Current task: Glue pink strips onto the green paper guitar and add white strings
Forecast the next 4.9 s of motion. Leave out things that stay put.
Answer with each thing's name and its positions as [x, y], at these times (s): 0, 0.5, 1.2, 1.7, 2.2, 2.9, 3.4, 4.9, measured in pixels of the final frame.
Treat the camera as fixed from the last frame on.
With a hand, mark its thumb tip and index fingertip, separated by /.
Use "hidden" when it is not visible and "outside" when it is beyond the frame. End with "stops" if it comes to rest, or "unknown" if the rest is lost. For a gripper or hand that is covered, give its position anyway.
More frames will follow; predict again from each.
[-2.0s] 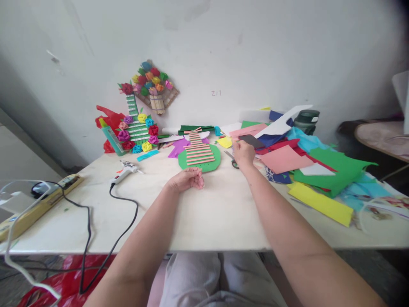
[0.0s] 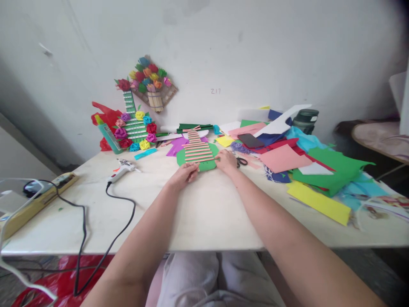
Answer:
left hand: [200, 165]/[197, 170] [199, 164]/[197, 171] [200, 166]/[197, 171] [201, 166]/[198, 172] [201, 167]/[198, 173] [204, 170]/[200, 176] [205, 171]/[201, 177] [186, 168]/[179, 162]
right hand: [217, 160]/[215, 159] [223, 156]/[220, 157] [223, 155]/[221, 155] [220, 158]/[218, 160] [223, 157]/[221, 156] [215, 160]/[214, 161] [217, 156]/[218, 159] [199, 168]/[193, 165]

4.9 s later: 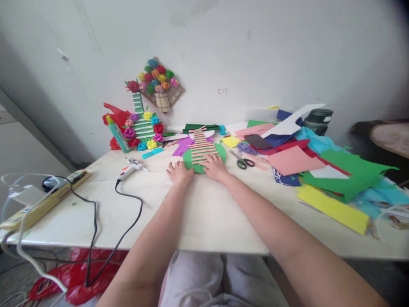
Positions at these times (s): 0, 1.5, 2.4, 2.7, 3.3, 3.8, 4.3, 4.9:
left hand: [192, 168]/[185, 162] [200, 168]/[192, 157] [201, 167]/[193, 156] [208, 164]/[208, 156] [233, 163]/[226, 161] [228, 160]/[223, 169] [224, 161]/[224, 168] [218, 160]/[220, 164]
right hand: [205, 169]/[199, 165] [221, 163]/[222, 164] [239, 150]/[239, 154] [240, 153]/[238, 154] [242, 142]/[230, 154] [231, 150]/[226, 163] [228, 156]/[226, 160] [225, 157]/[222, 160]

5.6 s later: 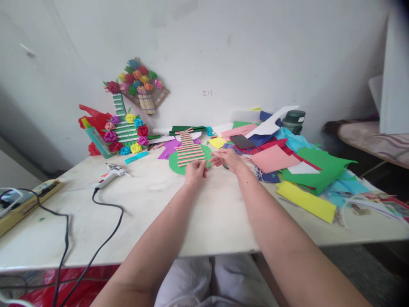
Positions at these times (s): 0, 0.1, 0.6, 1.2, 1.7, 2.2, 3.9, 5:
left hand: [206, 161]/[206, 168] [209, 163]/[206, 168] [220, 166]/[217, 176] [173, 156]/[175, 159] [170, 162]/[164, 161] [169, 158]/[164, 163] [170, 161]/[162, 160] [221, 167]/[220, 160]
right hand: [213, 154]/[211, 155] [213, 155]/[211, 156] [220, 146]/[222, 156] [211, 160]/[212, 157] [209, 160]/[210, 158] [210, 164]/[211, 160] unknown

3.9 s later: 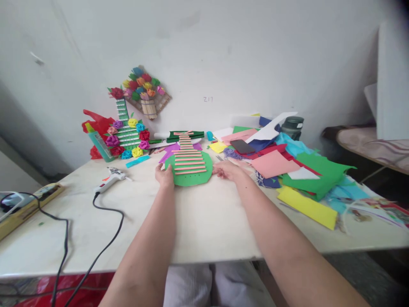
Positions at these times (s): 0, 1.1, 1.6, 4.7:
left hand: [171, 165]/[162, 164] [221, 172]/[220, 165] [223, 159]/[225, 158] [149, 148]/[149, 148]

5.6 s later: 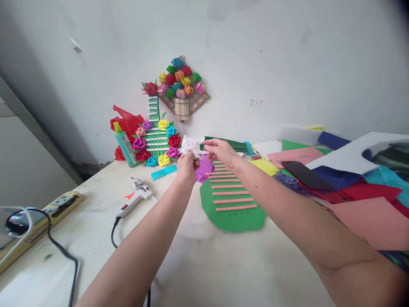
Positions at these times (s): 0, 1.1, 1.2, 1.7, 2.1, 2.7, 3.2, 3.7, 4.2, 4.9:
bundle of white string: [190, 148] [243, 192] [249, 198] [261, 202] [238, 201] [248, 211] [258, 208] [261, 208] [264, 207] [295, 210]
black-handled scissors: [292, 202] [292, 202] [292, 202] [292, 202] [292, 202] [294, 196] [302, 200] [369, 236] stops
left hand: [196, 151]/[195, 151] [245, 188]/[247, 187] [256, 193]/[255, 192] [270, 205]/[265, 206] [243, 194]/[237, 194] [245, 193]/[245, 193] [252, 198]/[255, 197] [258, 201]/[256, 204] [250, 198]/[245, 200] [250, 200]/[250, 194]
right hand: [204, 146]/[202, 145] [286, 210]/[278, 214] [287, 212]/[279, 210] [303, 199]/[282, 201] [311, 194]/[302, 195] [304, 200]/[300, 196] [282, 198]/[284, 198] [286, 196]/[271, 201] [285, 204]/[282, 205] [317, 194]/[308, 194]

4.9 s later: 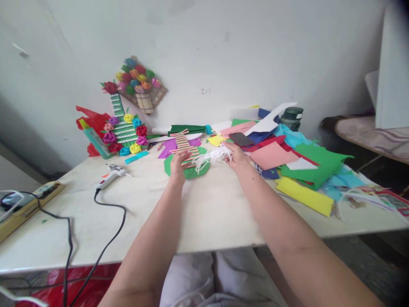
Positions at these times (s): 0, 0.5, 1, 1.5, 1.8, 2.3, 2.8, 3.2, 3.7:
bundle of white string: [215, 156] [212, 162] [206, 166] [184, 165] [185, 165] [208, 164] stops
left hand: [184, 154]/[188, 152] [209, 164]/[207, 161] [204, 162]/[202, 166] [179, 161]/[179, 163] [180, 162]/[180, 163] [199, 157]/[200, 161] [202, 160]/[199, 165] [196, 157]/[194, 159] [192, 152]/[196, 157]
right hand: [223, 142]/[222, 145] [211, 147]/[209, 150] [208, 152]/[207, 155] [204, 159]/[205, 158] [205, 159]/[205, 159] [205, 155]/[205, 153] [206, 152]/[212, 156] [210, 151]/[217, 151] [213, 149]/[213, 150]

